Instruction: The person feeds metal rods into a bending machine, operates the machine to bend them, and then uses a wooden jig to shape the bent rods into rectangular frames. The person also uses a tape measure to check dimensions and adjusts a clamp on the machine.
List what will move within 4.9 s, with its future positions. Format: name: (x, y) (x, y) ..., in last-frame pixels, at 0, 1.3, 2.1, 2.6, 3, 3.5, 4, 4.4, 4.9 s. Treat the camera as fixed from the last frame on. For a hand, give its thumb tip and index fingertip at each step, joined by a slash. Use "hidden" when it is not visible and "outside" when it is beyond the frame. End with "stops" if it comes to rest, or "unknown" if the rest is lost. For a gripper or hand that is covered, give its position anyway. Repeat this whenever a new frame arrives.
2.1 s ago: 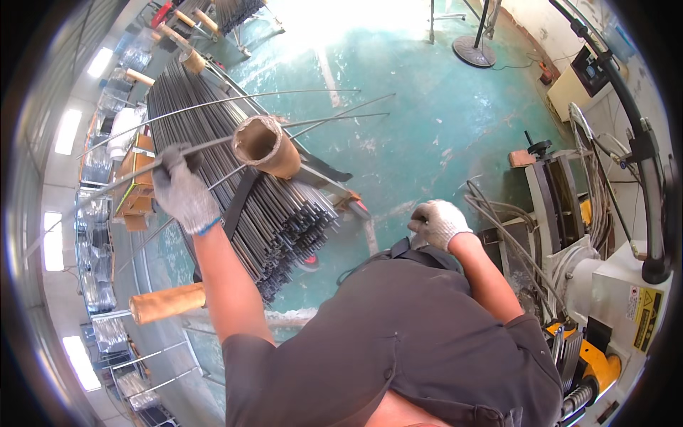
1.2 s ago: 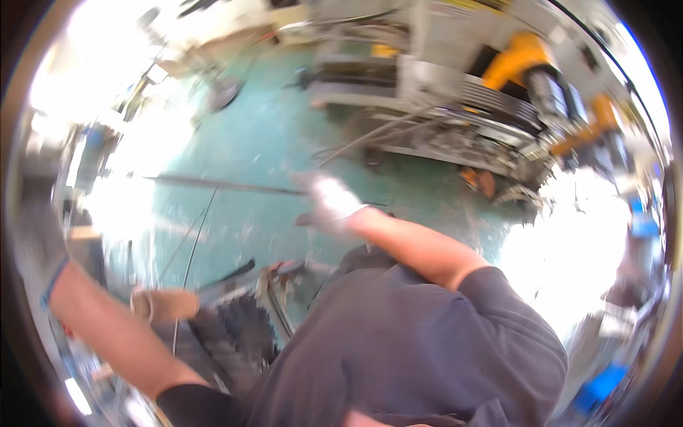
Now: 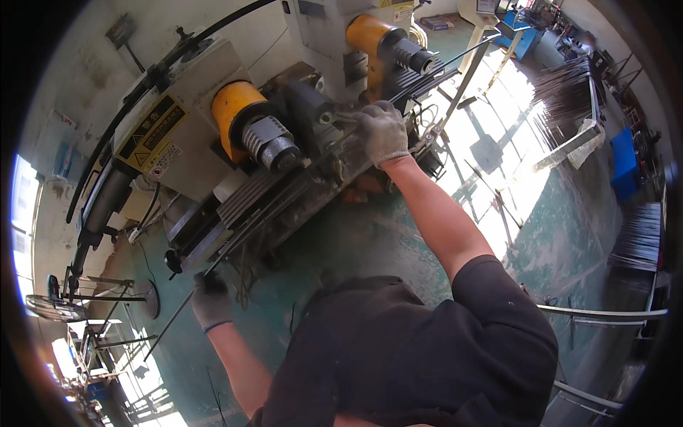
long thin metal rod: (320, 162) (331, 145) (354, 137) stops
left hand: (197, 277)/(206, 274) (191, 257)/(197, 259) (291, 309)/(296, 312) (302, 311)/(300, 310) (304, 296)/(302, 295) (309, 291)/(306, 292) (313, 285)/(310, 286) (311, 291)/(310, 288) (291, 278)/(292, 279)
right hand: (367, 128)/(356, 117) (365, 120)/(356, 106) (349, 173)/(347, 171) (314, 183)/(308, 178) (321, 188)/(314, 183) (310, 167)/(305, 163) (301, 170)/(296, 171) (299, 171)/(292, 176) (366, 176)/(367, 176)

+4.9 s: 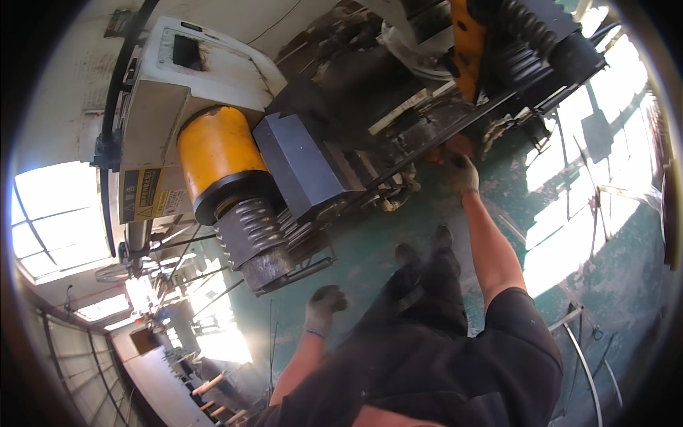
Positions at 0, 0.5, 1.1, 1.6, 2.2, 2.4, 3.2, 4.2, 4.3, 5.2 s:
long thin metal rod: (427, 147) (427, 147) (427, 147) (397, 147) (375, 178) (372, 177) (375, 170) (376, 164) stops
left hand: (333, 292)/(337, 288) (340, 282)/(342, 278) (338, 271)/(341, 266) (252, 283)/(255, 271) (230, 274)/(232, 260) (230, 281)/(232, 268) (295, 282)/(300, 281) (324, 296)/(327, 294) (324, 295)/(327, 293) (360, 260)/(363, 258)
right hand: (444, 160)/(446, 157) (466, 245)/(471, 233) (447, 149)/(424, 125) (484, 118)/(472, 98) (452, 125)/(438, 107) (444, 130)/(425, 110) (420, 165)/(405, 138) (463, 233)/(461, 208) (470, 244)/(469, 222) (484, 214)/(486, 204)

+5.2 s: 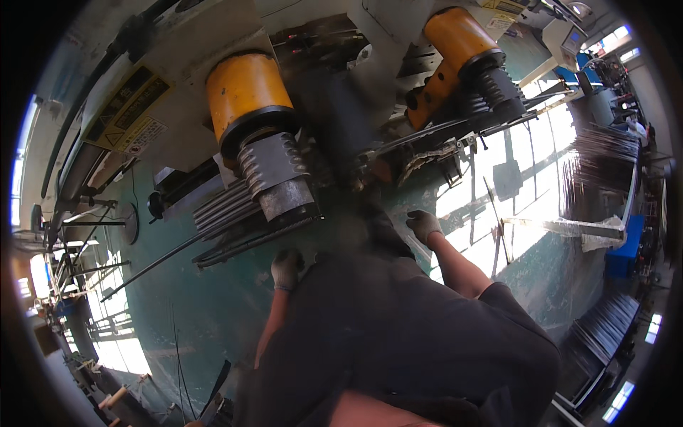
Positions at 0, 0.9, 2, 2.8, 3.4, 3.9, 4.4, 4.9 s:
long thin metal rod: (363, 155) (363, 155) (363, 155) (374, 134) (377, 150) (362, 123) (358, 123) (353, 131)
left hand: (293, 251)/(294, 250) (285, 278)/(286, 279) (63, 237)/(71, 210) unknown
right hand: (408, 222)/(409, 215) (396, 242)/(398, 236) (598, 118)/(598, 111) outside (457, 138)/(452, 132) (442, 101)/(429, 94) (444, 101)/(431, 98) (441, 103)/(428, 102)

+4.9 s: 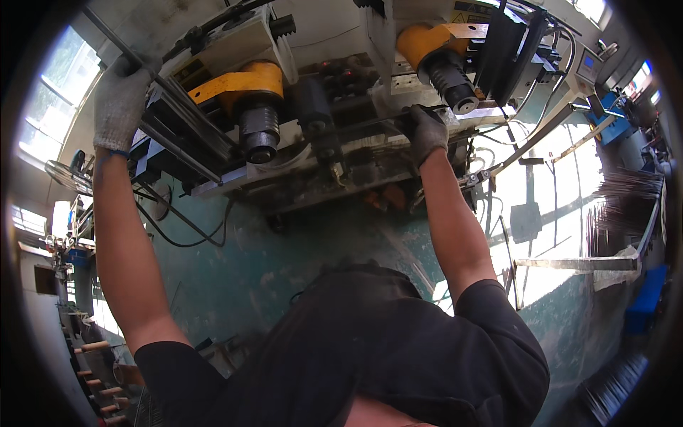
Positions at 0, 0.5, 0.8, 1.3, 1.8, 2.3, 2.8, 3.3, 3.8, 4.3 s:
long thin metal rod: (344, 130) (345, 139) (352, 182) (336, 249) (282, 368) outside outside outside outside outside
left hand: (156, 59)/(149, 60) (160, 65)/(151, 56) (169, 86)/(157, 87) (175, 375)/(174, 376) outside outside outside outside outside outside
right hand: (414, 106)/(405, 107) (408, 121)/(402, 113) (417, 154)/(416, 145) (388, 214)/(387, 203) (246, 364)/(238, 361) outside outside outside outside outside

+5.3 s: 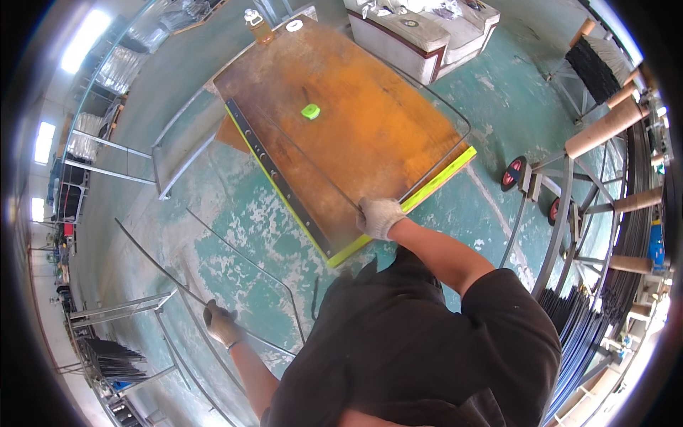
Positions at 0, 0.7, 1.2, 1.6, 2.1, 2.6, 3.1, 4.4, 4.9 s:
long thin metal rod: (299, 326) (328, 319) (312, 298) (320, 281) (338, 241) (366, 195) (396, 201) (400, 203) (401, 204)
U-shaped metal rod: (432, 171) (517, 135) (480, 138) stops
left hand: (208, 303)/(213, 299) (167, 314)/(174, 308) (67, 333)/(77, 305) (152, 244)/(151, 227) (181, 158)/(179, 146) (168, 155)/(175, 152) (301, 188)/(288, 184) (372, 240)/(370, 233) (373, 237)/(369, 232)
right hand: (361, 216)/(367, 214) (494, 98)/(501, 99) (307, 185)/(308, 172) (364, 141)/(365, 140) (347, 173)/(359, 151) (394, 111)/(393, 112) (436, 122)/(439, 122) (423, 199)/(416, 188) (452, 154)/(457, 139)

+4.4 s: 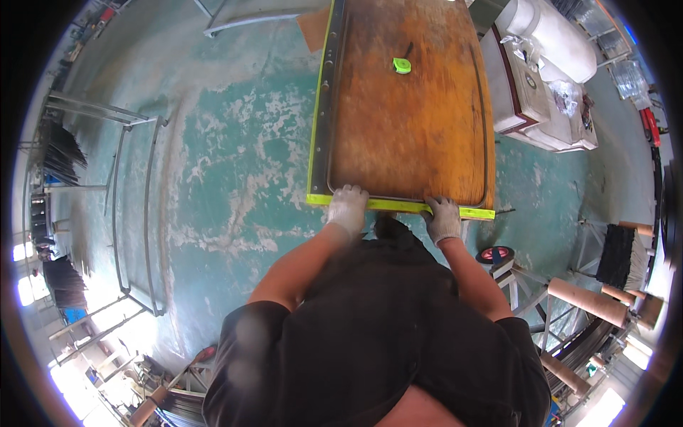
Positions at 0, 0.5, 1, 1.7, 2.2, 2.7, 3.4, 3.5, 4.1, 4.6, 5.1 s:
long thin metal rod: (406, 200) (405, 201) (406, 201) (411, 202) (413, 197) (406, 176) (403, 192) (405, 195) (407, 199) stops
left hand: (359, 208)/(362, 200) (361, 206)/(363, 199) (356, 205)/(358, 199) (360, 205)/(357, 196) (484, 68)/(484, 79) (327, 62)/(340, 52) (357, 180)/(357, 174) (368, 194)/(367, 190) (358, 208)/(356, 198) stops
right hand: (425, 213)/(428, 200) (475, 202)/(489, 195) (472, 201)/(485, 194) (486, 200)/(490, 195) (400, 192)/(402, 179) (436, 183)/(434, 175) (416, 194)/(416, 191) (429, 195)/(430, 190) (482, 198)/(484, 186) (480, 201)/(485, 194) (479, 202)/(485, 196)

